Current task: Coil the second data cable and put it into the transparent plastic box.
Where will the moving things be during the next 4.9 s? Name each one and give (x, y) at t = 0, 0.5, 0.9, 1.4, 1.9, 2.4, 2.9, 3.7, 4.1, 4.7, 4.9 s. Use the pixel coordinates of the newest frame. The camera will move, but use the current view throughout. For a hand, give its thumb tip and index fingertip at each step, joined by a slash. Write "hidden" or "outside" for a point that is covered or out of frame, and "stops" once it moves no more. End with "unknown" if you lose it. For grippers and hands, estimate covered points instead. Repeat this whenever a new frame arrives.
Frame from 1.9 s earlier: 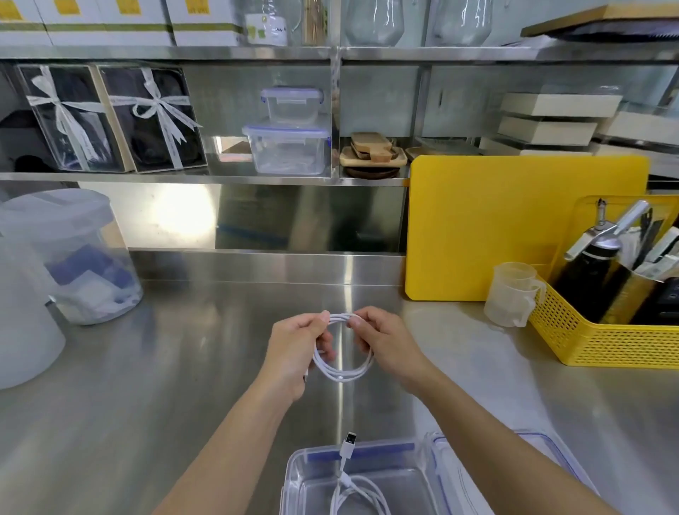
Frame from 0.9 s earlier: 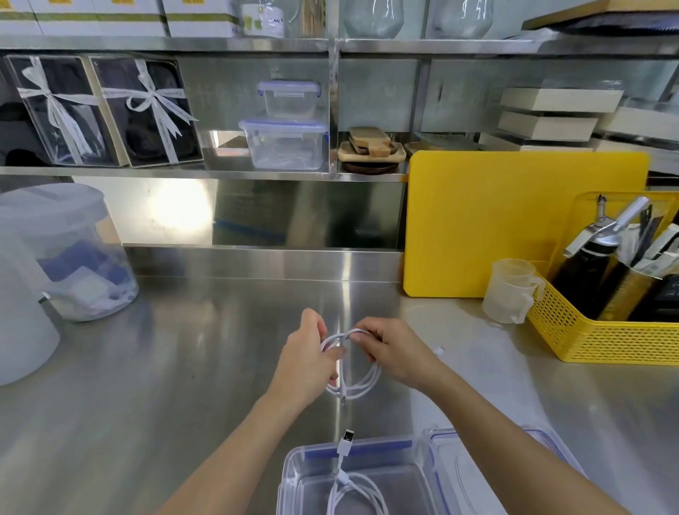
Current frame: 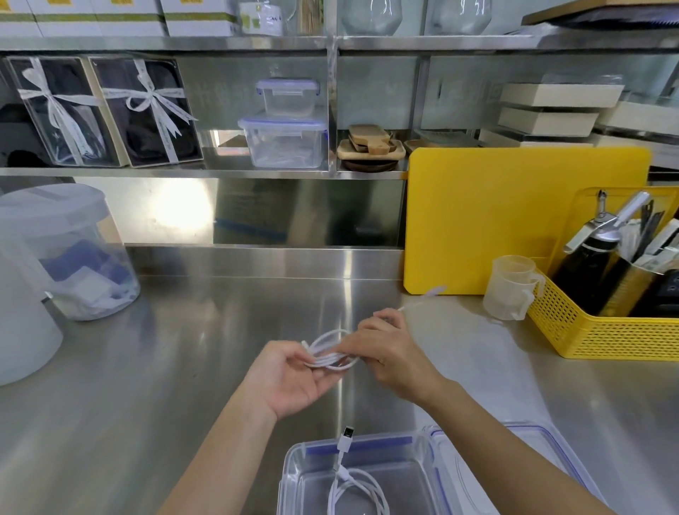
white data cable with slim plugs: (332, 351) (319, 347) (343, 357) (344, 356) (347, 358) (348, 380) (371, 406) (397, 469) (405, 473) (395, 482) (392, 489)
white data cable with USB-A plug: (356, 488) (356, 488) (356, 488) (356, 488) (356, 488) (356, 488) (356, 488) (356, 488) outside outside outside
left hand: (319, 362)/(339, 345) (309, 345)/(324, 349) (333, 356)/(342, 358) (332, 354)/(336, 361) (336, 350)/(345, 357) (335, 370)/(322, 364) (351, 398)/(351, 393) (379, 461)/(365, 452) (355, 499)/(357, 471) (314, 467)/(325, 461) (313, 470)/(324, 450)
right hand: (352, 344)/(333, 344) (364, 336)/(359, 327) (356, 348)/(356, 348) (357, 348)/(357, 325) (364, 324)/(366, 337) (350, 360)/(360, 363) (375, 383)/(388, 390) (399, 436)/(410, 444) (407, 440)/(419, 452) (397, 435)/(410, 443) (391, 438)/(401, 443)

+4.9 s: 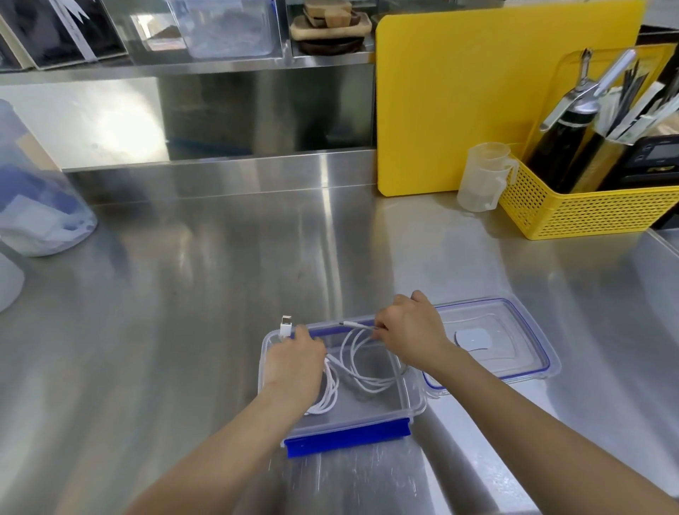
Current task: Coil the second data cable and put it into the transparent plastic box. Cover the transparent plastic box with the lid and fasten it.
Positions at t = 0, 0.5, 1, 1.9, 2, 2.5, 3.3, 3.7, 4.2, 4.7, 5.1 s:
white data cable with slim plugs: (370, 359) (369, 371) (377, 387) (363, 381) (361, 385) (363, 385) (360, 391) (372, 374) stops
white data cable with USB-A plug: (321, 387) (325, 395) (296, 358) (313, 383) (313, 384) (329, 388) (324, 390) (322, 390) (312, 377) stops
transparent lid with blue seal: (486, 342) (486, 342) (486, 342) (486, 342) (486, 342) (486, 342) (486, 342) (486, 342) (486, 342) (458, 347) (451, 261)
left hand: (299, 353)/(308, 338) (320, 358)/(333, 344) (364, 381)/(372, 375) (291, 346)/(285, 341) (300, 343)/(302, 342) (312, 361)/(321, 331) (321, 361)/(324, 352) (323, 348)/(328, 338) (422, 325)/(414, 300) (435, 313)/(403, 289) (391, 206)/(398, 233)
right hand: (368, 321)/(378, 324) (401, 373)/(390, 363) (380, 368)/(384, 355) (330, 334)/(330, 335) (321, 344)/(327, 342) (338, 340)/(336, 342) (335, 332)/(336, 336) (347, 320)/(349, 326) (433, 298)/(433, 296) (501, 323)/(519, 305) (527, 258)/(539, 258)

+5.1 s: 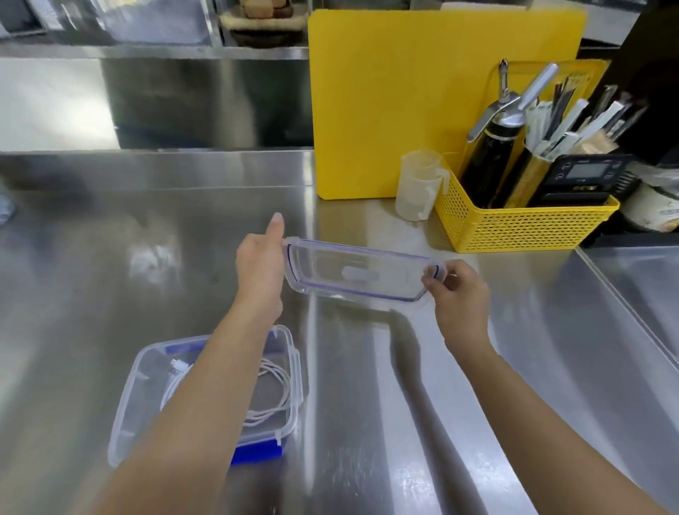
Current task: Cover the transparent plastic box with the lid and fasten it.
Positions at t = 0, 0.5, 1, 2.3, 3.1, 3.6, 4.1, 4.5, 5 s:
transparent lid with blue seal: (363, 273) (268, 301) (222, 366) (244, 370) (243, 376) (240, 378) (235, 369) stops
transparent plastic box with blue latches: (207, 395) (207, 395) (207, 395) (232, 392) (229, 394) (225, 395) (219, 388) (226, 382) (225, 380)
left hand: (278, 215)/(285, 244) (193, 314)/(195, 292) (131, 389)/(126, 367) (169, 335)/(168, 347) (181, 336)/(186, 328) (188, 335)/(188, 330) (219, 385)/(211, 361) (220, 465)/(243, 407) (243, 431)/(254, 393)
right hand: (424, 276)/(429, 277) (333, 307)/(334, 285) (270, 337)/(276, 335) (270, 318)/(278, 324) (253, 330)/(258, 322) (252, 330)/(249, 321) (216, 327)/(229, 310) (216, 326)/(232, 307) (216, 329)/(234, 311)

